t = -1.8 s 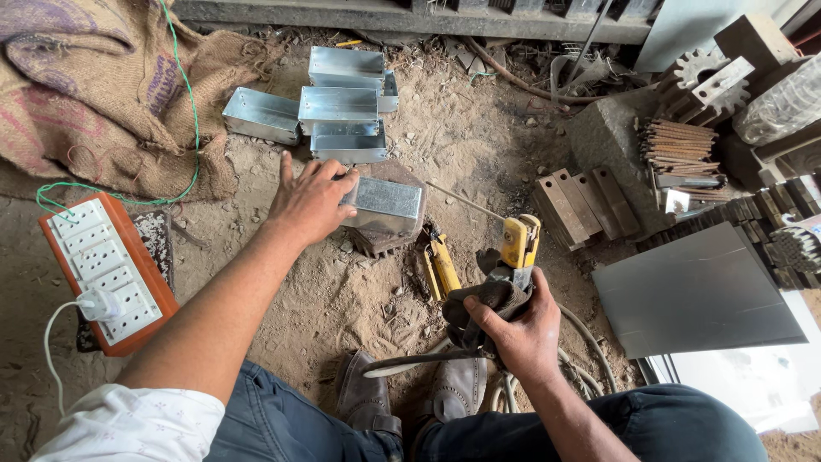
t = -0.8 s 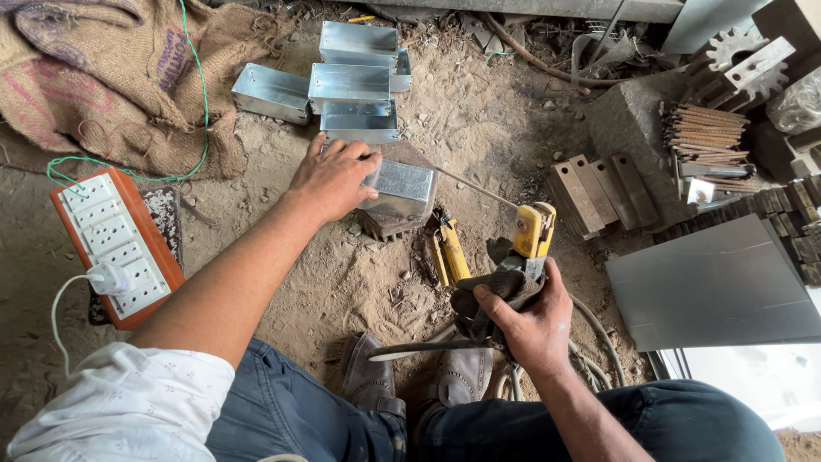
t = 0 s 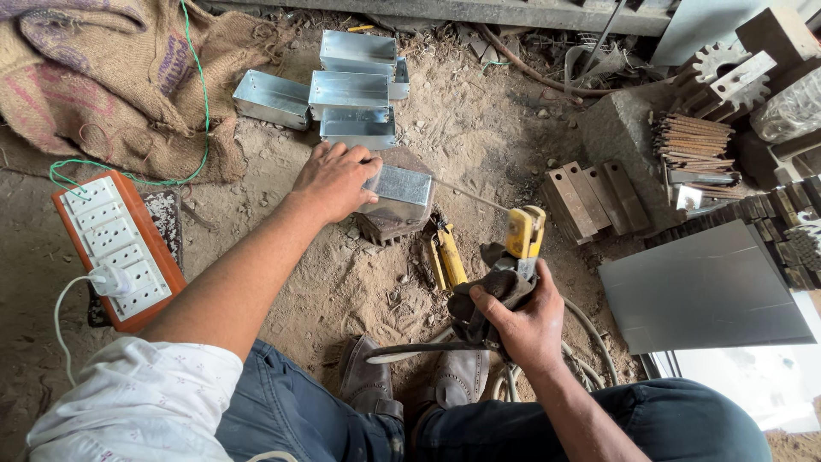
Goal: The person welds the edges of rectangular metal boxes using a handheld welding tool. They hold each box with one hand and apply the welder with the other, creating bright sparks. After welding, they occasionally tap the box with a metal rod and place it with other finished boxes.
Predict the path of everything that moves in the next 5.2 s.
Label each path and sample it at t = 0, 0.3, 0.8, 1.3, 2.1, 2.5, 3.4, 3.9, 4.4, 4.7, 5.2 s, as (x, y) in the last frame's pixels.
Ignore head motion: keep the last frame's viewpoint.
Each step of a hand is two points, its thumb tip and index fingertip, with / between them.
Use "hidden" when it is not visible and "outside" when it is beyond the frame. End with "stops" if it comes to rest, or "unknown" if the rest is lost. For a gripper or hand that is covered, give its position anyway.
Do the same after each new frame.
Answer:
yellow welding electrode holder with dark wrap: (516, 262) (523, 262) (521, 263) (522, 261) (530, 263) (524, 264) (521, 264) (518, 263) (521, 263) (541, 261) (534, 260)
right hand: (474, 294)/(503, 262) (479, 293)/(509, 258) (479, 292)/(507, 259) (480, 293)/(509, 257) (487, 291)/(515, 262) (481, 291)/(505, 259) (477, 292)/(500, 258) (478, 293)/(499, 262) (482, 289)/(503, 270) (499, 286)/(521, 253) (491, 289)/(510, 258)

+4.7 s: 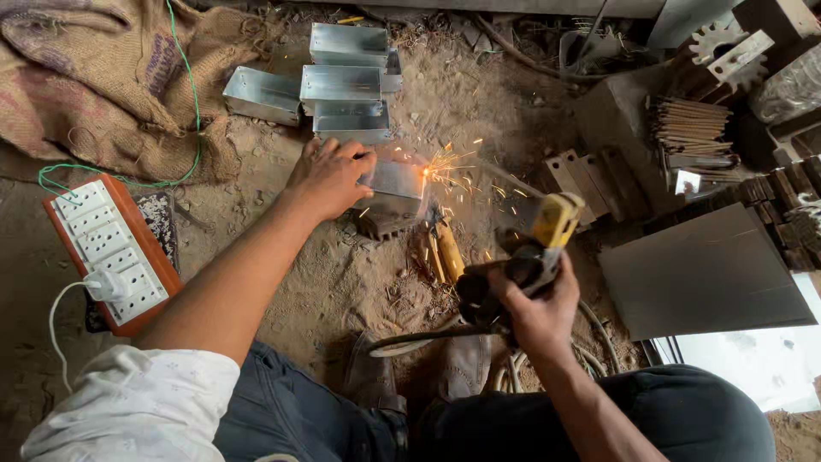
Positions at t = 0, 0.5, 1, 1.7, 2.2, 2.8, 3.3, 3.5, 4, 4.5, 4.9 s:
yellow welding electrode holder with dark wrap: (539, 252) (531, 251) (524, 252) (520, 251) (519, 252) (522, 252) (519, 253) (520, 253) (563, 246) (551, 270) (521, 271)
right hand: (497, 278)/(518, 244) (488, 282)/(508, 250) (482, 284)/(504, 252) (478, 284)/(498, 249) (477, 287)/(496, 256) (479, 283)/(498, 249) (479, 280)/(498, 254) (483, 284)/(503, 261) (514, 267)/(533, 244) (502, 299)/(522, 263) (479, 300)/(501, 269)

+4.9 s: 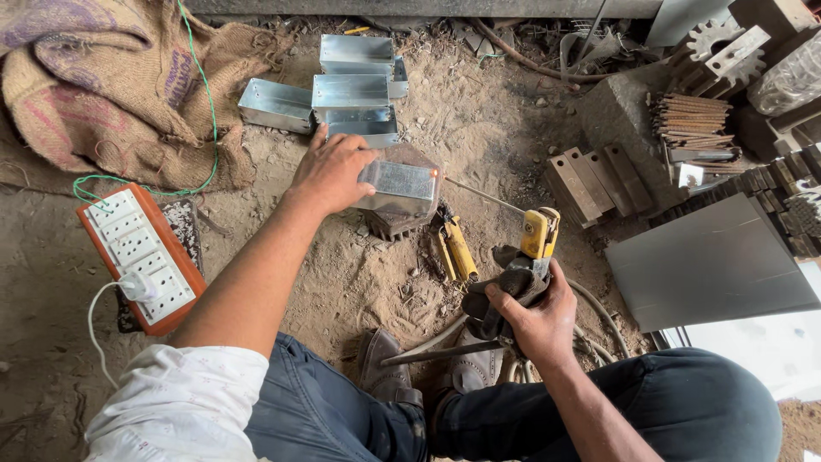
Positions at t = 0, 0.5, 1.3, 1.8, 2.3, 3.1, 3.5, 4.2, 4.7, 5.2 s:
right hand: (490, 290)/(511, 261) (490, 291)/(510, 257) (485, 289)/(508, 261) (488, 296)/(509, 264) (496, 291)/(518, 254) (487, 291)/(509, 267) (495, 288)/(519, 255) (495, 294)/(516, 261) (497, 301)/(516, 268) (496, 307)/(516, 281)

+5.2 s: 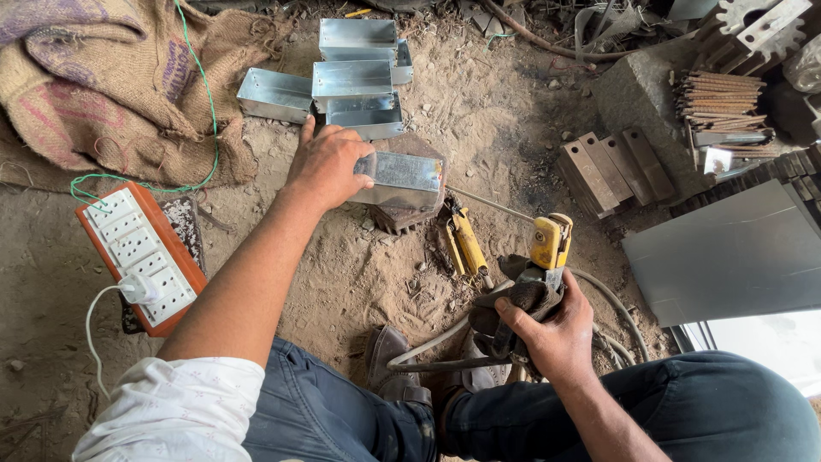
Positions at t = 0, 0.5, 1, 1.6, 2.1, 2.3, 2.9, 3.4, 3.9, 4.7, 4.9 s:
galvanized rectangular metal box: (396, 177) (397, 178) (396, 179) (397, 178) (398, 177) (399, 176) (412, 161) (427, 157) (404, 170) (402, 181) (400, 181)
yellow welding electrode holder with dark wrap: (540, 271) (538, 271) (535, 272) (559, 265) (560, 263) (561, 262) (596, 255) (604, 252) (595, 252) (581, 251) (575, 254)
left hand: (369, 190)/(371, 154) (370, 191)/(371, 155) (371, 189)/(370, 153) (369, 188)/(371, 153) (371, 196)/(375, 153) (371, 203)/(385, 143) (388, 162)/(392, 138) (408, 177)/(400, 136) (380, 188)/(389, 157) (393, 173)/(393, 147) (389, 176)/(395, 141)
right hand: (501, 306)/(522, 278) (498, 306)/(520, 276) (495, 307)/(519, 284) (514, 292)/(532, 259) (515, 294)/(534, 258) (514, 293)/(534, 257) (548, 275)/(573, 260) (558, 271)/(579, 258) (548, 274)/(570, 261) (535, 273)/(555, 256) (531, 275)/(552, 259)

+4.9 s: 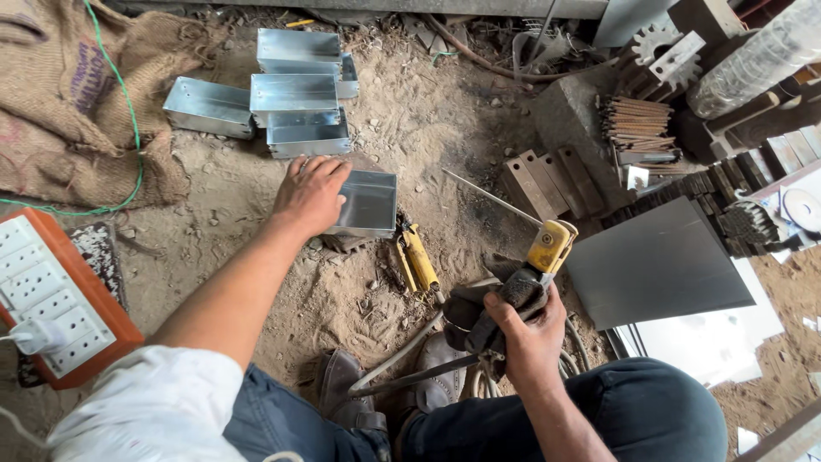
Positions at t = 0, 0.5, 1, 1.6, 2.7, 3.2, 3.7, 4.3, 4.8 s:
galvanized rectangular metal box: (354, 203) (347, 206) (353, 184) (346, 197) (341, 177) (329, 191) stops
yellow welding electrode holder with dark wrap: (531, 276) (537, 301) (536, 308) (536, 307) (552, 306) (523, 285) (501, 242) (498, 285) (489, 305)
left hand: (343, 198)/(347, 163) (329, 177)/(328, 174) (340, 195)/(337, 186) (334, 172)/(340, 155) (316, 162)/(341, 130) (318, 185)/(341, 148) (330, 206)/(340, 153) (339, 211)/(339, 164) (363, 228)/(341, 165)
right hand: (491, 300)/(509, 281) (489, 308)/(508, 288) (480, 311)/(496, 281) (491, 313)/(503, 289) (528, 280)/(529, 284) (510, 262)/(495, 268) (485, 230)/(477, 238) (490, 279)/(490, 287) (537, 240)/(574, 255)

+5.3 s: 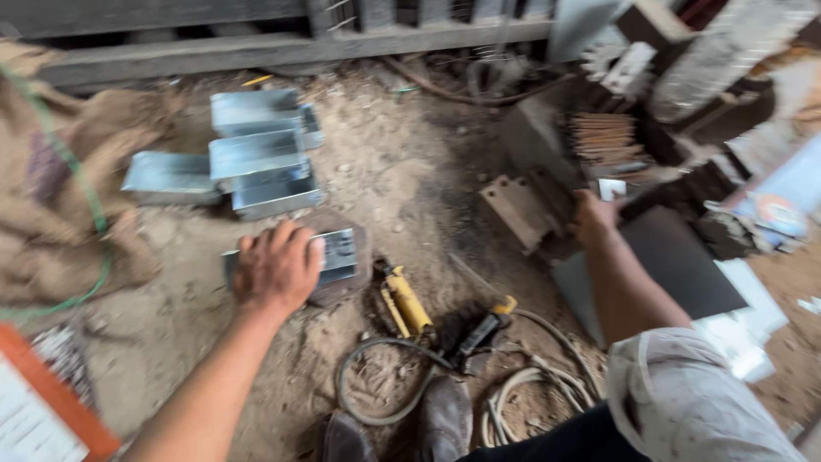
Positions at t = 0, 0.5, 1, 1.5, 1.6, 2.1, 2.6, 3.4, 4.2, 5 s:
galvanized rectangular metal box: (298, 263) (300, 262) (300, 263) (300, 261) (299, 258) (305, 260) (301, 261) (302, 257) (317, 255) (318, 259)
short flat metal rod: hidden hidden (638, 195) (463, 265) (419, 305) (342, 297) (350, 304) (334, 322) (362, 323) (438, 304)
left hand: (316, 243)/(309, 238) (322, 242)/(309, 242) (320, 238)/(317, 235) (314, 218)/(302, 253) (314, 219)/(300, 255) (318, 220)/(305, 255) (313, 222)/(305, 249) (316, 217)/(307, 249) (319, 218)/(309, 249) (336, 236)/(327, 248)
right hand: (579, 191)/(616, 192) (602, 192)/(623, 205) (648, 178)/(651, 182) (455, 282)/(450, 269) (406, 319)/(402, 308) (347, 309)/(351, 315) (348, 324)/(347, 331) (340, 331)/(343, 341) (366, 340)/(368, 349) (436, 317)/(439, 325)

